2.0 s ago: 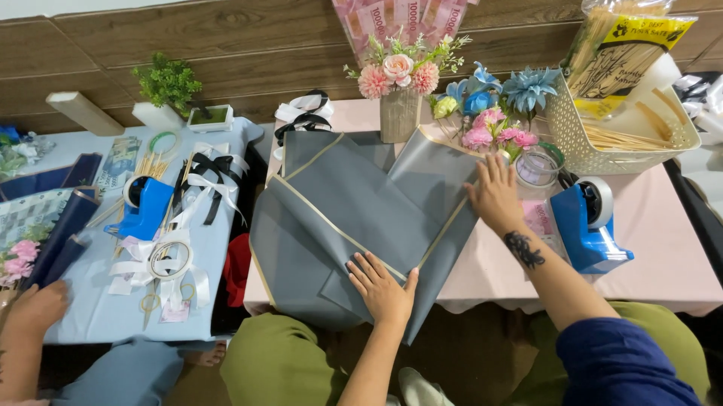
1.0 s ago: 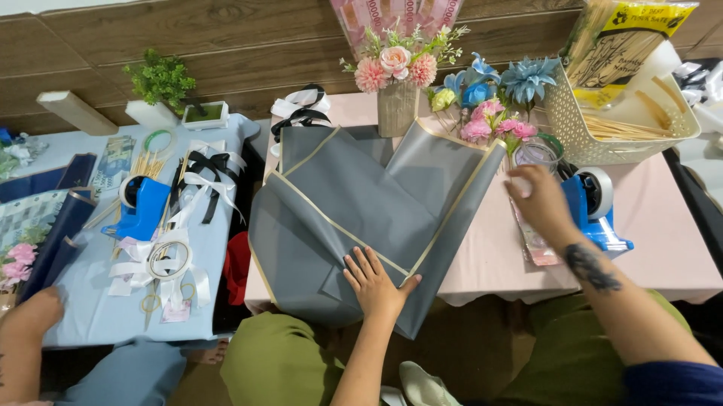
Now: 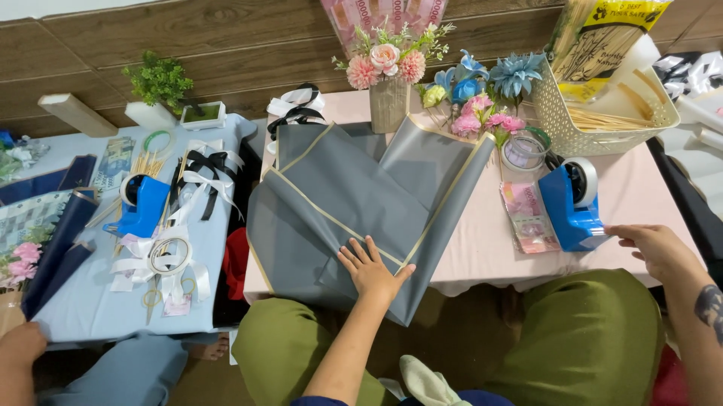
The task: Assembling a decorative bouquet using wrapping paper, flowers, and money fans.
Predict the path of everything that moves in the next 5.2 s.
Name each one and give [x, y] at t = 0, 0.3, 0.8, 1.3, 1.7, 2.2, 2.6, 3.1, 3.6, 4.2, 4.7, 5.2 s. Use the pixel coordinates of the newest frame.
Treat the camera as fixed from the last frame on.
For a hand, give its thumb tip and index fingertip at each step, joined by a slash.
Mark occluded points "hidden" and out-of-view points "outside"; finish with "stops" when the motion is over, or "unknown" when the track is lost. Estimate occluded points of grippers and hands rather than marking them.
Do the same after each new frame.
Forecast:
gray gold-edged folded wrapping paper: [372, 206] [372, 206] [372, 205] [369, 206] [366, 207] [365, 201] [367, 202] [364, 202] [366, 200] [369, 203] [331, 219] [328, 220]
pink money fan bouquet with flowers: [387, 54] [387, 54] [387, 54] [387, 54] [387, 54] [387, 54] [387, 54] [387, 54] [387, 40] [417, 38] [401, 208] [393, 230]
left hand: [415, 266]/[366, 237] [414, 266]/[366, 237] [415, 266]/[366, 237] [415, 265]/[365, 238] [405, 230]/[369, 219] [400, 188]/[372, 168] [399, 188]/[371, 168] [399, 188]/[374, 166] [400, 188]/[376, 164] [402, 189]/[379, 166] [328, 258]/[315, 243] [346, 290]/[330, 290]
right hand: [618, 227]/[606, 230] [607, 234]/[608, 240] [602, 250]/[601, 256] [392, 185]/[393, 190] [387, 170]/[386, 173] [388, 160]/[387, 164] [381, 160]/[383, 164] [383, 166]/[395, 164] [398, 97]/[402, 73] [438, 105]/[445, 80] [424, 282]/[425, 274] [415, 286]/[413, 270]

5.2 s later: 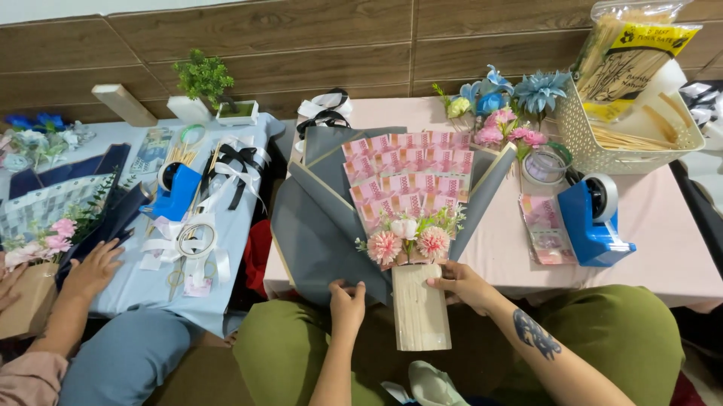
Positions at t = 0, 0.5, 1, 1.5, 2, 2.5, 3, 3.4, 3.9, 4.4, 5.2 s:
gray gold-edged folded wrapping paper: [348, 214] [350, 214] [351, 216] [353, 210] [353, 212] [353, 209] [353, 207] [369, 196] [378, 184] [367, 196] [367, 191]
pink money fan bouquet with flowers: [411, 226] [410, 235] [408, 238] [409, 237] [408, 230] [410, 225] [413, 227] [446, 193] [489, 170] [464, 184] [468, 146]
left hand: [360, 282]/[345, 282] [378, 289]/[378, 300] [404, 303]/[399, 297] [403, 299]/[391, 287] [399, 287]/[383, 281] [375, 270]/[346, 268] [372, 270]/[352, 265] [375, 260]/[358, 253] [367, 255]/[360, 246] [412, 231]/[394, 211] [404, 170]/[387, 154]
right hand: [428, 281]/[427, 267] [426, 293]/[428, 280] [437, 290]/[451, 278] [435, 290]/[432, 280] [432, 282]/[435, 272] [433, 283]/[445, 288] [433, 296]/[433, 285] [479, 263]/[475, 249] [517, 245]/[506, 228] [512, 242]/[502, 239] [527, 202]/[508, 209]

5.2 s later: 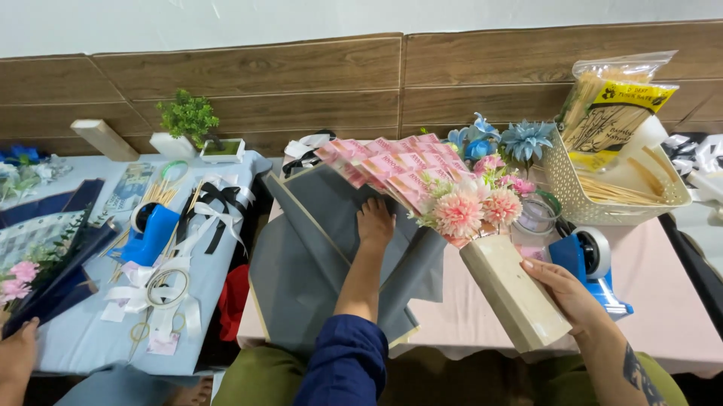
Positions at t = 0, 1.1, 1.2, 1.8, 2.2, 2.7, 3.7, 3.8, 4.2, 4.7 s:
gray gold-edged folded wrapping paper: [356, 237] [365, 254] [367, 254] [369, 253] [368, 249] [366, 248] [373, 248] [373, 249] stops
pink money fan bouquet with flowers: [461, 203] [458, 214] [457, 214] [465, 207] [472, 202] [473, 192] [450, 115] [450, 117] [450, 124] [450, 124]
left hand: [395, 215]/[377, 198] [399, 218]/[383, 197] [402, 216]/[391, 186] [397, 218]/[383, 196] [390, 195]/[390, 195] [401, 274]/[396, 261] [360, 312]/[339, 288] [341, 316]/[321, 302] [334, 320]/[320, 321] [338, 302]/[331, 299]
right hand: [524, 264]/[504, 269] [521, 273]/[504, 279] [519, 276]/[500, 280] [525, 269]/[506, 272] [532, 271]/[510, 268] [495, 278]/[490, 256] [456, 166]/[464, 164] [457, 168]/[464, 162] [442, 224]/[440, 213] [388, 335]/[378, 318]

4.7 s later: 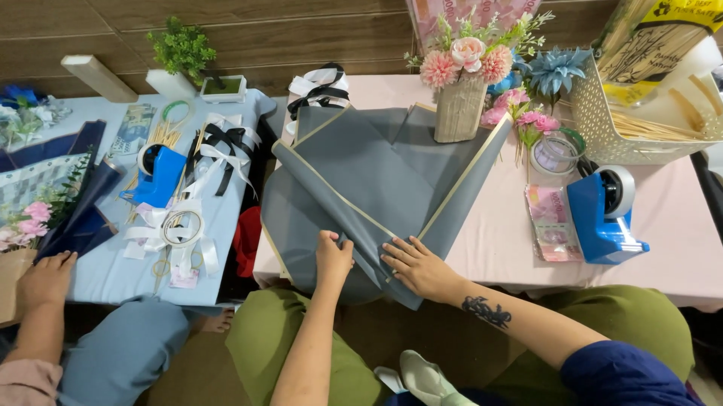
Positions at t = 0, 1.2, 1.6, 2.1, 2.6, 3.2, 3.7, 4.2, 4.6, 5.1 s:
left hand: [345, 243]/[338, 240] [353, 226]/[354, 224] [356, 236]/[350, 231] [388, 266]/[372, 243] [397, 268]/[370, 236] [382, 262]/[368, 235] [382, 262]/[369, 235] [383, 262]/[362, 231] stops
right hand: [394, 274]/[385, 258] [399, 282]/[403, 284] [398, 280]/[403, 284] [407, 272]/[411, 277] [582, 220]/[580, 225] [640, 206]/[638, 207] [639, 205]/[639, 210] [659, 194]/[656, 207] [579, 192]/[575, 192] [403, 219]/[401, 223]

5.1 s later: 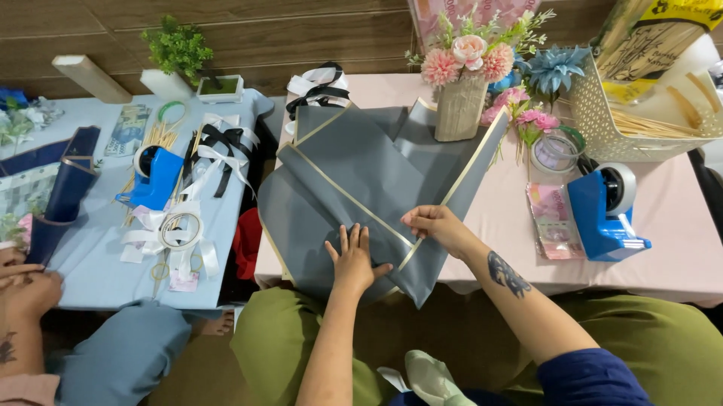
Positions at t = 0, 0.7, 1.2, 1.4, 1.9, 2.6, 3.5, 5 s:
left hand: [390, 265]/[365, 230] [389, 268]/[365, 232] [388, 269]/[364, 231] [389, 269]/[372, 232] [356, 240]/[335, 230] [363, 230]/[366, 219] [359, 235]/[360, 233] [353, 224]/[352, 230]
right hand: [406, 220]/[404, 224] [376, 230]/[381, 232] [380, 235]/[383, 235] [383, 234]/[384, 236] [468, 199]/[458, 192] [389, 232]/[384, 214] [391, 221]/[389, 212] [387, 277]/[386, 254]

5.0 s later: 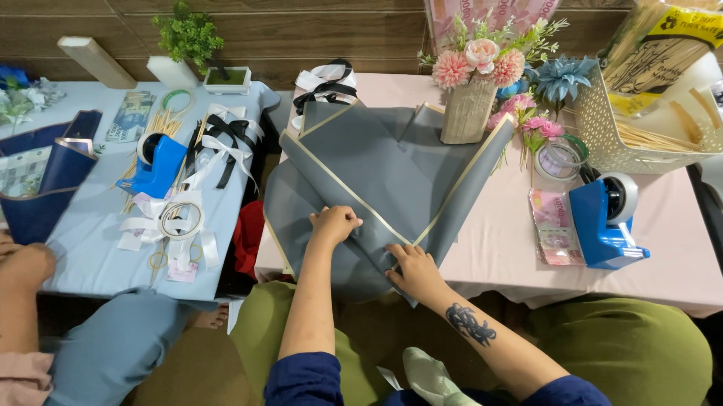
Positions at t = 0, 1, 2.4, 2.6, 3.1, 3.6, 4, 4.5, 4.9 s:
gray gold-edged folded wrapping paper: [387, 192] [387, 193] [385, 195] [383, 194] [384, 190] [383, 193] [377, 189] [351, 199] [344, 203]
pink money fan bouquet with flowers: [481, 52] [481, 52] [481, 52] [481, 52] [479, 36] [475, 29] [526, 122] [421, 230] [414, 235]
left hand: [357, 221]/[355, 227] [361, 242]/[354, 222] [376, 245]/[362, 223] [382, 248]/[368, 224] [427, 271]/[416, 236] [431, 275]/[419, 243] [432, 272]/[421, 240] [381, 278]/[382, 270] [403, 285]/[395, 279]
right hand: [388, 275]/[388, 252] [387, 259]/[393, 263] [390, 260]/[388, 245] [467, 156]/[480, 141] [477, 110]/[484, 98] [474, 98]/[483, 78] [519, 231]/[514, 210] [437, 304]/[427, 283] [429, 302]/[421, 294]

